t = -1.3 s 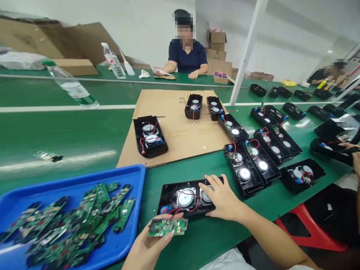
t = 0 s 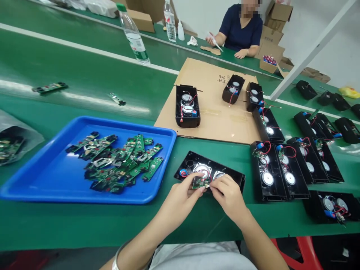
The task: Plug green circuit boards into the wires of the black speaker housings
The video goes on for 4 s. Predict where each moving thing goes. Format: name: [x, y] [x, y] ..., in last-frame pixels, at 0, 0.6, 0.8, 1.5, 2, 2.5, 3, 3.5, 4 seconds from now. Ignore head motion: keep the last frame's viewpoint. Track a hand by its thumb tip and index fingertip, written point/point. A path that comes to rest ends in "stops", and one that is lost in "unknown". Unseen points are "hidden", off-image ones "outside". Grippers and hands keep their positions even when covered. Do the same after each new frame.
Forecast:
green circuit board: [201, 183] [200, 186] [200, 186] [202, 200] [197, 180] [199, 179] [196, 177] [198, 179] [198, 179]
left hand: [205, 187]/[206, 176] [202, 186]/[212, 180] [202, 186]/[212, 180] [194, 200]/[209, 192] [200, 186]/[203, 176] [201, 182]/[206, 174] [200, 177]/[199, 175] [201, 179]/[201, 179] [200, 180]/[204, 182]
right hand: [212, 185]/[207, 190] [210, 184]/[209, 182] [209, 183]/[214, 186] [212, 183]/[207, 189] [215, 170]/[210, 169] [209, 180]/[207, 186] [210, 179]/[208, 187] [208, 181]/[207, 188] [206, 181]/[204, 187]

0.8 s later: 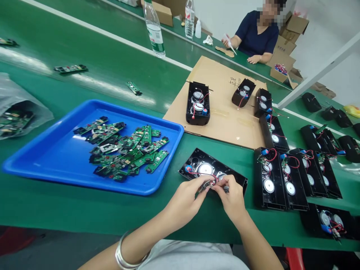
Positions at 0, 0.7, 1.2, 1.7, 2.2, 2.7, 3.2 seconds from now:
green circuit board: [206, 185] [207, 199] [204, 180] [206, 178] [203, 175] [204, 178] [204, 178]
left hand: [209, 186]/[218, 181] [199, 199]/[214, 193] [207, 185]/[209, 176] [207, 182]/[212, 174] [207, 177]/[205, 175] [207, 179]/[207, 179] [206, 180]/[209, 182]
right hand: [215, 184]/[219, 187] [216, 184]/[210, 189] [221, 171]/[216, 170] [214, 181]/[211, 186] [215, 180]/[213, 188] [212, 182]/[211, 188] [210, 181]/[208, 186]

